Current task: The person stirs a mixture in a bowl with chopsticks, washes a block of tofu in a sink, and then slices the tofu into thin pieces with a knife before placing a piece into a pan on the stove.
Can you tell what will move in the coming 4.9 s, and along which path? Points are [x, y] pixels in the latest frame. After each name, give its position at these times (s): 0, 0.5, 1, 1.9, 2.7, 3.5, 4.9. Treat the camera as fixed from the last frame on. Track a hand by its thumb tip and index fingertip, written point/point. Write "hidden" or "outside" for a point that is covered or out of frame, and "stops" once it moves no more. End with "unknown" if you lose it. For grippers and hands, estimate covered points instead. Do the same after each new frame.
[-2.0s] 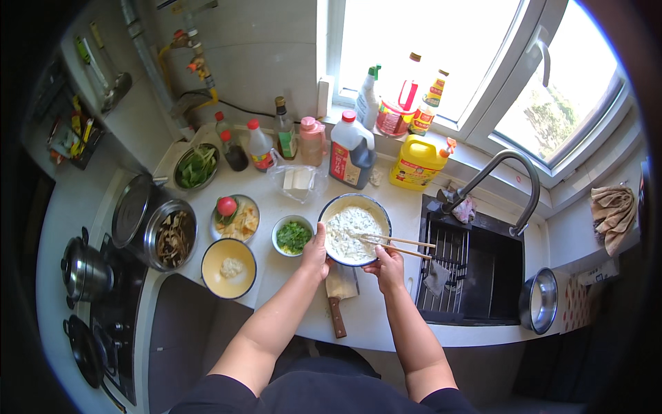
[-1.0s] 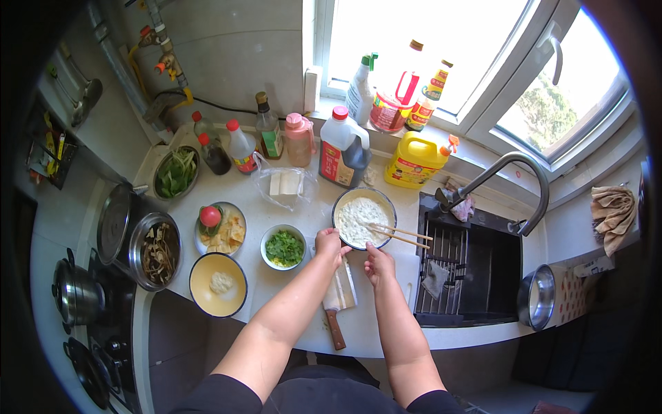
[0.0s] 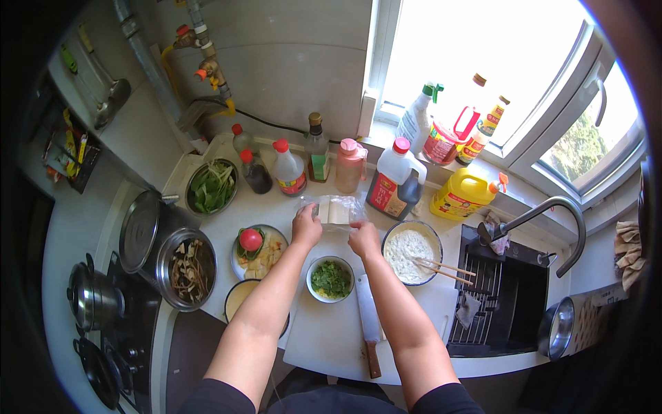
block of tofu: [335, 212] [335, 212] [335, 212] [337, 213] [335, 211] [306, 201] [551, 327]
clear plastic bag: [333, 211] [337, 207] [334, 201] [331, 209] [334, 232] [341, 220] [347, 223]
left hand: [315, 220]/[314, 204] [314, 220]/[318, 193] [311, 210]/[310, 197] [322, 204]/[315, 198] [336, 211]/[321, 192] [279, 189]/[313, 184] [554, 311]/[552, 302]
right hand: [355, 232]/[353, 221] [358, 229]/[369, 208] [342, 220]/[357, 199] [336, 213]/[362, 200] [349, 233]/[357, 223] [351, 227]/[354, 214] [578, 328]/[559, 301]

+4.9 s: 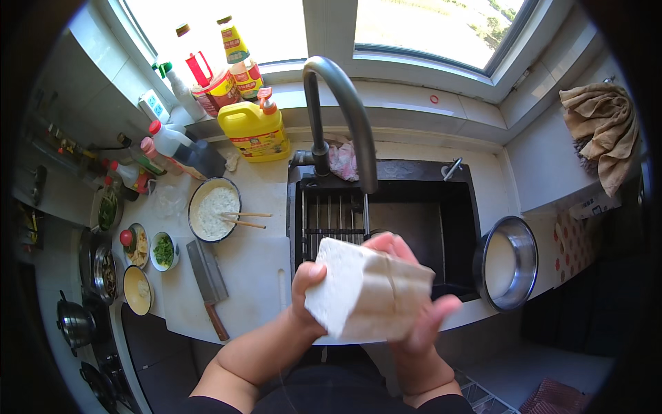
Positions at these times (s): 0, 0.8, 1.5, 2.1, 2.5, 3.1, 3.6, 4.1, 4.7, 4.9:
block of tofu: [367, 292] [363, 233] [362, 221] [362, 224] [375, 229] [350, 253] [346, 273] [301, 291] [178, 301] [190, 298]
left hand: [320, 264]/[390, 241] [296, 152]/[300, 153] [356, 212]/[348, 203] [309, 153]/[279, 153] [358, 231]/[338, 232] [316, 233]/[363, 229] [322, 255]/[361, 250] [298, 296]/[283, 269] [175, 304]/[175, 295] [187, 299]/[184, 290]
right hand: [463, 297]/[398, 238] [383, 225]/[370, 219] [371, 210]/[360, 209] [384, 216]/[368, 211] [377, 233]/[391, 223] [336, 287]/[376, 224] [354, 293]/[379, 231] [327, 277]/[321, 259] [223, 312]/[233, 287] [240, 316]/[242, 287]

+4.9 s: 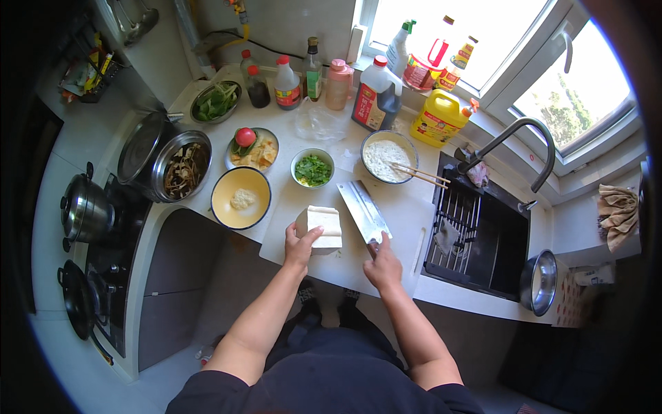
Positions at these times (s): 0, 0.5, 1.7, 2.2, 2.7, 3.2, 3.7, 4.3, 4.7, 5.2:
block of tofu: [320, 229] [360, 221] [358, 227] [361, 229] [369, 257] [359, 246] [338, 227] [412, 233] [480, 220] [511, 221]
cleaver with wooden handle: [365, 215] [395, 232] [385, 227] [397, 231] [398, 237] [396, 237] [386, 232] [390, 228] stops
left hand: [319, 228]/[300, 221] [364, 220]/[339, 220] [347, 225]/[336, 214] [366, 228]/[336, 209] [373, 272]/[352, 232] [362, 252]/[334, 228] [340, 233]/[312, 210] [421, 214]/[395, 201] [495, 203]/[471, 185] [524, 212]/[506, 188]
right hand: [372, 260]/[386, 233] [402, 270]/[406, 263] [391, 262]/[392, 249] [400, 269]/[402, 256] [403, 274]/[408, 261] [404, 273]/[408, 258] [391, 268]/[403, 250] [441, 221]/[421, 208] [511, 218]/[491, 197] [532, 228]/[521, 205]

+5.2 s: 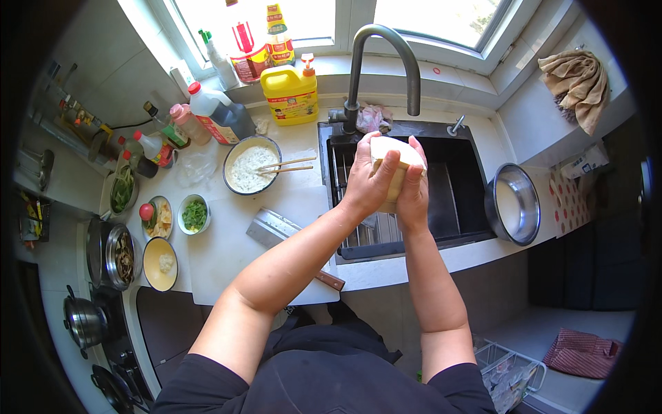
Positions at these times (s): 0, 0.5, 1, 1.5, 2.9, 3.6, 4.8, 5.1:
block of tofu: [394, 171] [382, 179] [361, 205] [338, 221] [226, 238] stops
small bowl of chopped scallions: [193, 214] [193, 214] [193, 214] [193, 214] [193, 214] [202, 211] [179, 191] [179, 191]
left hand: [396, 155]/[375, 131] [392, 161]/[362, 150] [369, 197]/[343, 189] [348, 222]/[317, 194] [205, 239]/[231, 224] [209, 225]/[212, 224] [186, 208]/[193, 210] [219, 250]/[225, 246]
right hand: [421, 169]/[411, 140] [409, 157]/[397, 150] [378, 184]/[365, 191] [358, 200]/[353, 193] [244, 231]/[252, 224] [258, 229]/[261, 220] [191, 177]/[202, 172] [279, 239]/[287, 219]

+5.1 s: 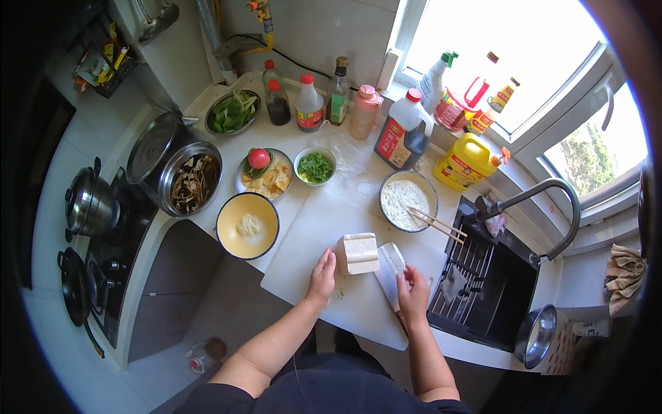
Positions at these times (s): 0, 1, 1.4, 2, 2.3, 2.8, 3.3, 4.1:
cleaver with wooden handle: [391, 277] [400, 282] [366, 269] [363, 267] [362, 267] [356, 264] [348, 264] [354, 260]
left hand: [330, 255]/[326, 249] [342, 267]/[335, 252] [346, 260]/[339, 243] [349, 254]/[339, 237] [348, 254]/[341, 238] [347, 256]/[339, 238] [344, 257]/[337, 241] [322, 247]/[324, 236]
right hand: [394, 279]/[408, 265] [399, 321]/[400, 311] [371, 303]/[375, 298] [369, 303]/[371, 299] [367, 303]/[370, 300] [359, 302]/[362, 293] [351, 299]/[357, 293] [358, 309]/[365, 290]

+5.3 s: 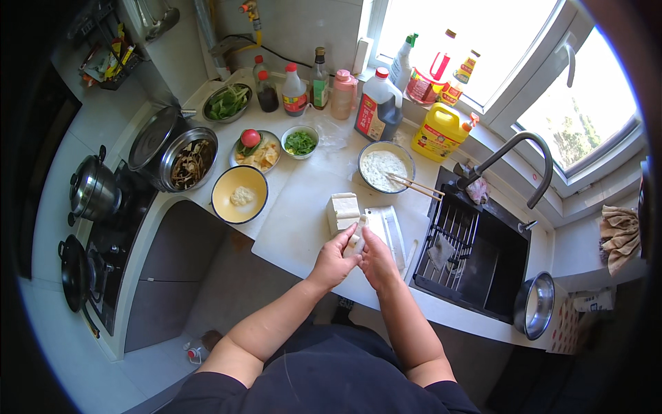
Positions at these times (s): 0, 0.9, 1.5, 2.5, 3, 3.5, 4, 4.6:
thin slice of tofu: [356, 238] [326, 231] [328, 238] [177, 305] [100, 317] [71, 277] [88, 279] [65, 285]
left hand: [362, 255]/[357, 225] [290, 210]/[329, 209] [327, 228]/[331, 218] [177, 304]/[182, 296] [109, 325]/[111, 316] [80, 318]/[83, 315] [80, 322]/[83, 318] [78, 314]/[81, 308]
right hand: [365, 228]/[353, 226] [380, 240]/[387, 224] [344, 244]/[341, 239] [192, 294]/[189, 289] [101, 309]/[100, 303] [72, 270]/[71, 273] [90, 269]/[91, 274] [76, 270]/[73, 270]

